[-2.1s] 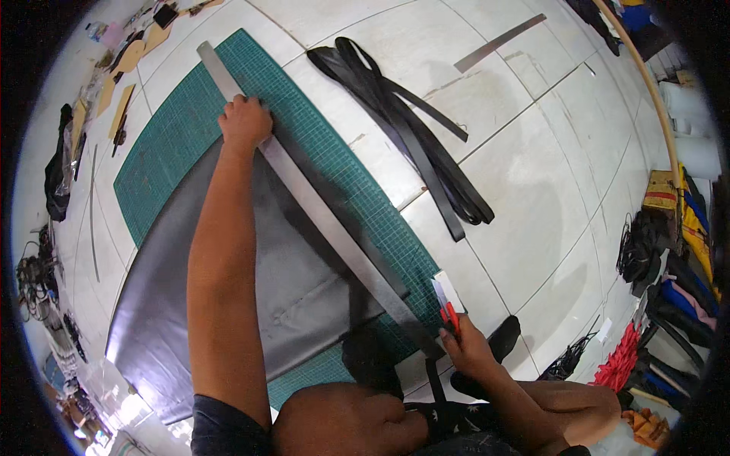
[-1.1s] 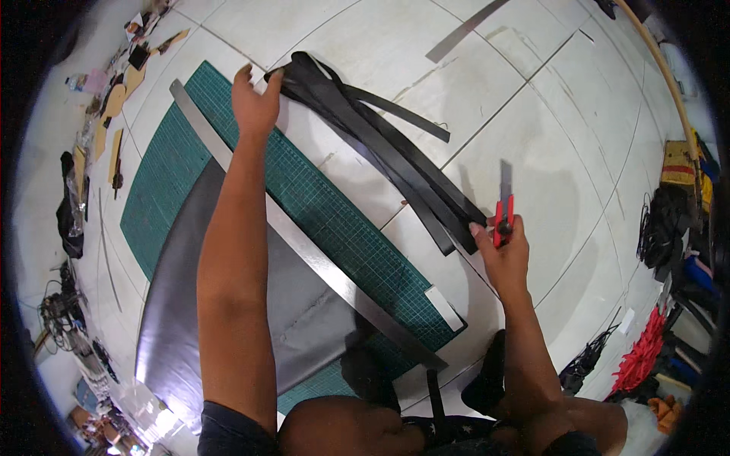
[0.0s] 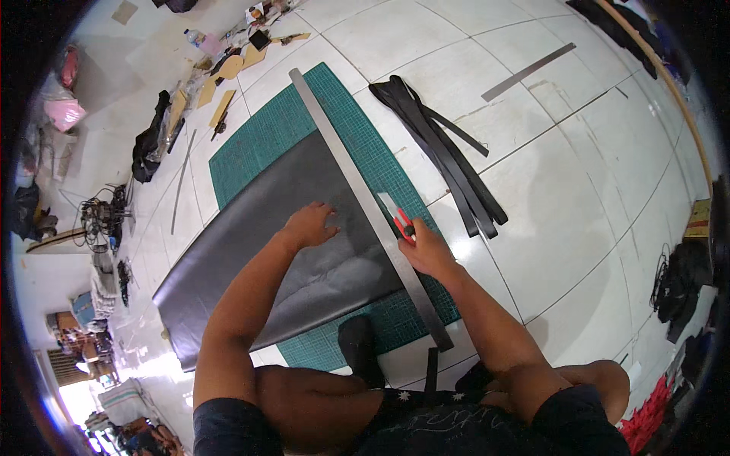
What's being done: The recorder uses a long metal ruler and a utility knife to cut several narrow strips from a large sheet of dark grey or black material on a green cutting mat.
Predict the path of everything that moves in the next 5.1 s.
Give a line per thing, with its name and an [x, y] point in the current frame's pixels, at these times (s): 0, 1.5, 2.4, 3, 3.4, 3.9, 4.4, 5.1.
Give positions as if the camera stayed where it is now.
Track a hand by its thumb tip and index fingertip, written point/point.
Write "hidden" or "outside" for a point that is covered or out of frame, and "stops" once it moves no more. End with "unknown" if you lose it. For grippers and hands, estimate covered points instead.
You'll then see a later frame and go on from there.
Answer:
long metal ruler: [365, 198] [349, 191] [356, 186] [343, 176] [342, 174] [356, 194] [368, 213] [370, 217]
red utility knife: [401, 222] [425, 303] [415, 149] [349, 114] [347, 116] [345, 121] [433, 268] [436, 264]
small white rectangular template: [461, 283] [461, 283] [388, 179] [339, 143] [338, 143] [340, 147] [411, 281] [413, 282]
left hand: [333, 233]/[330, 213] [331, 151]/[324, 136] [347, 180]/[326, 137] [345, 186]/[325, 141] [343, 186]/[323, 141] unknown
right hand: [399, 242]/[410, 231] [411, 319]/[428, 301] [389, 171]/[409, 159] [337, 136]/[355, 127] [335, 137]/[353, 130] [338, 142]/[356, 131] [413, 278]/[431, 274] [415, 278]/[432, 275]

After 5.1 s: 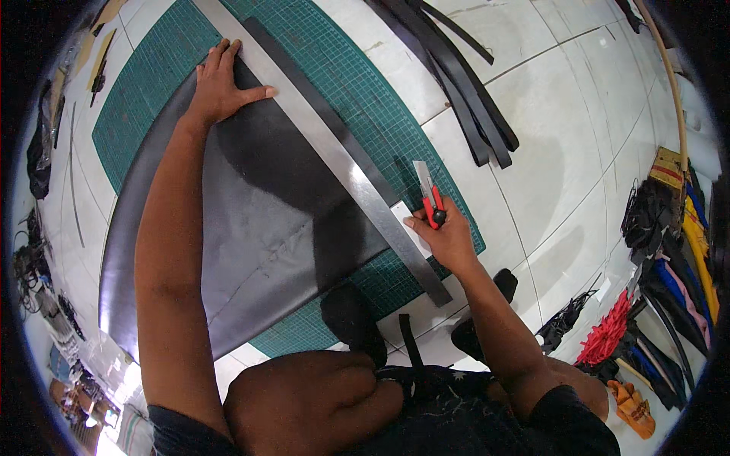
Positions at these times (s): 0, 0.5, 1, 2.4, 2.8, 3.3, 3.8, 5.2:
long metal ruler: [326, 142] [320, 134] [323, 128] [324, 129] [338, 139] [319, 118] [314, 118] [321, 118]
red utility knife: [430, 198] [437, 200] [412, 137] [354, 143] [444, 266] [339, 75] [257, 30] [303, 40]
small white rectangular template: [411, 229] [419, 234] [442, 239] stops
left hand: [270, 93]/[236, 39] [271, 93]/[240, 45] [305, 131]/[258, 60] [308, 135]/[260, 60] [309, 131]/[263, 53] [314, 136]/[265, 62] [312, 139]/[272, 63] [314, 135]/[266, 60]
right hand: [407, 220]/[426, 212] [417, 223]/[435, 212] [406, 165]/[418, 150] [368, 177]/[378, 158] [452, 292]/[460, 277] [351, 108]/[364, 92] [262, 48]/[280, 35] [314, 75]/[329, 57]

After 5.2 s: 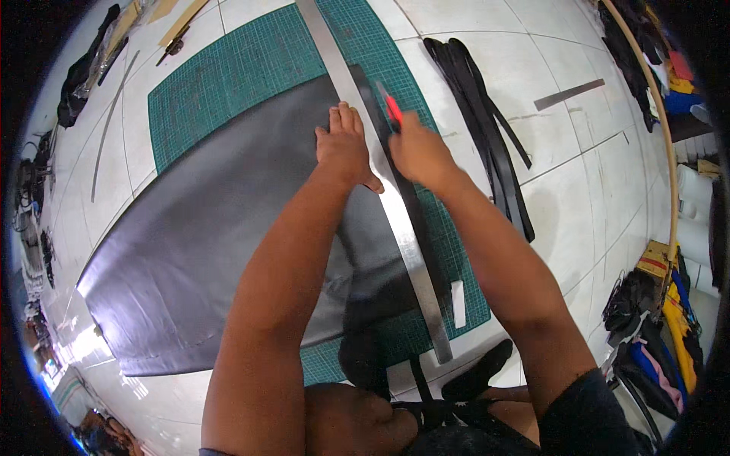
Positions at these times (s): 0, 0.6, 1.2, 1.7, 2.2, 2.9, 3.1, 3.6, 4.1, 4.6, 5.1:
red utility knife: [392, 107] [350, 69] [455, 326] [387, 91] [353, 71] [363, 68] [353, 72] [375, 127] [460, 330] [418, 185] [481, 172]
narrow black leather strip: hidden hidden hidden hidden hidden hidden hidden hidden [401, 178] [391, 171] [448, 165]
right hand: [394, 142]/[408, 130] [355, 106]/[363, 94] [460, 348]/[466, 334] [387, 124]/[402, 116] [357, 101]/[369, 94] [365, 99]/[379, 87] [354, 99]/[372, 85] [382, 160]/[391, 144] [463, 344]/[472, 332] [403, 203]/[423, 196] [464, 193]/[478, 186]

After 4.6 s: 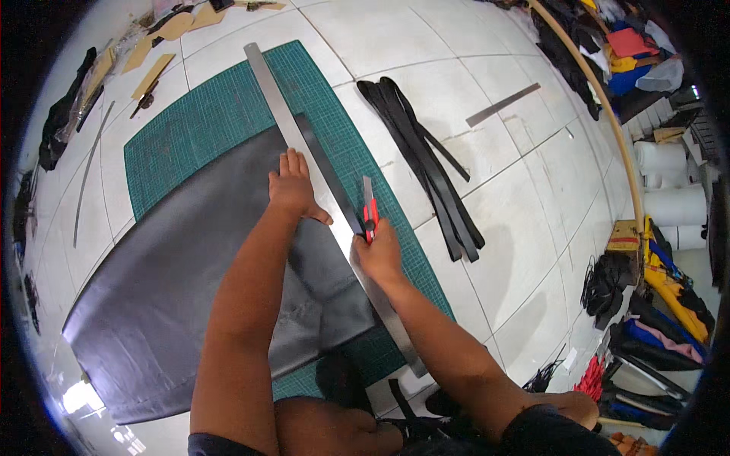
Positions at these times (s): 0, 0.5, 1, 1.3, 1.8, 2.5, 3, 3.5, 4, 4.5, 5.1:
long metal ruler: [334, 213] [331, 208] [328, 209] [331, 207] [321, 210] [327, 213] [324, 208] [318, 198] stops
red utility knife: [370, 213] [427, 194] [414, 257] [398, 325] [396, 331] [431, 298] [414, 210] [318, 109] [318, 111] [315, 112] [311, 113]
small white rectangular template: [422, 317] [422, 317] [422, 317] [422, 317] [422, 317] [423, 314] [390, 238] [307, 145] stops
narrow black leather strip: [346, 205] [400, 194] [404, 186] stops
left hand: [326, 224]/[298, 151] [328, 227]/[300, 155] [328, 225]/[308, 152] [326, 225]/[312, 152] [321, 218]/[305, 157] [322, 209]/[298, 153] [324, 190]/[294, 155] [317, 192]/[294, 162] stops
right hand: [357, 232]/[375, 223] [414, 216]/[427, 207] [398, 279]/[418, 267] [392, 344]/[410, 327] [390, 351]/[403, 334] [417, 317]/[434, 308] [387, 231]/[405, 211] [301, 136]/[320, 129] [301, 140]/[318, 132] stops

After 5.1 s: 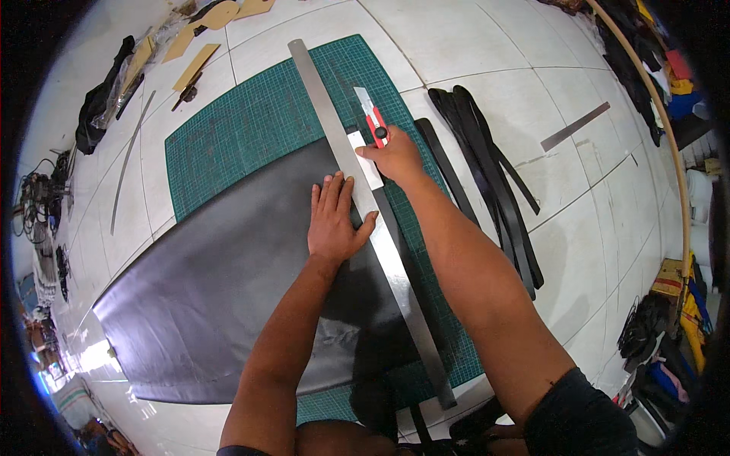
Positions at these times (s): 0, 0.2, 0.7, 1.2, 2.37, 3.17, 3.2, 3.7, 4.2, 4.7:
long metal ruler: [375, 222] [375, 222] [386, 247] [387, 258] [386, 258] [381, 245] [381, 245] [383, 234] [381, 239] [386, 243]
red utility knife: [373, 121] [374, 120] [418, 227] [458, 330] [460, 326] [496, 315] [494, 309] [372, 148] [352, 139] [421, 298]
small white rectangular template: [366, 160] [366, 161] [410, 262] [441, 353] [444, 356] [474, 351] stops
left hand: [371, 214]/[349, 178] [371, 214]/[349, 178] [374, 208]/[352, 172] [371, 210]/[344, 168] [363, 238]/[343, 169] [366, 245]/[341, 167] [367, 246]/[343, 167] [376, 253]/[352, 170] stops
right hand: [357, 151]/[377, 142] [358, 151]/[378, 142] [403, 253]/[425, 242] [440, 347]/[455, 342] [441, 344]/[452, 336] [477, 327]/[490, 324] [475, 321]/[488, 317] [372, 178]/[388, 166] [353, 169]/[369, 155] [424, 327]/[435, 310]

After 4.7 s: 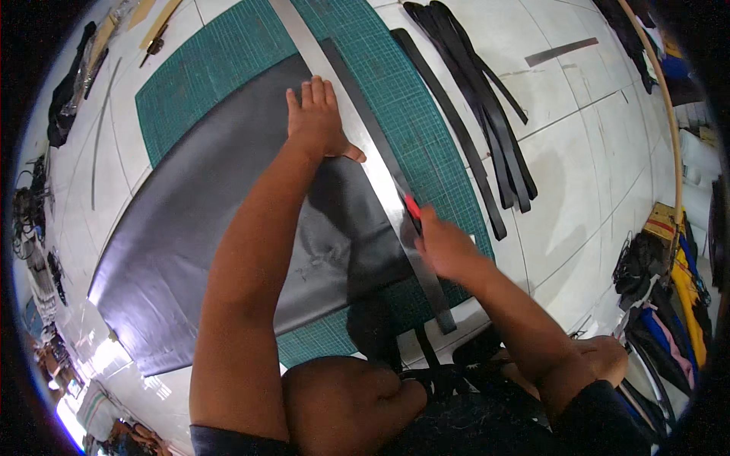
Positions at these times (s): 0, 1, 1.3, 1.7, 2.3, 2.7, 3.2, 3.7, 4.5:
red utility knife: [412, 207] [342, 51] [326, 49] [367, 110] [460, 296] [368, 69] [326, 41] [353, 48] [370, 114]
right hand: [418, 239]/[427, 220] [345, 81]/[362, 68] [324, 78]/[347, 57] [376, 145]/[385, 122] [468, 313]/[474, 299] [377, 103]/[388, 89] [330, 80]/[344, 61] [366, 79]/[375, 63] [379, 149]/[386, 129]

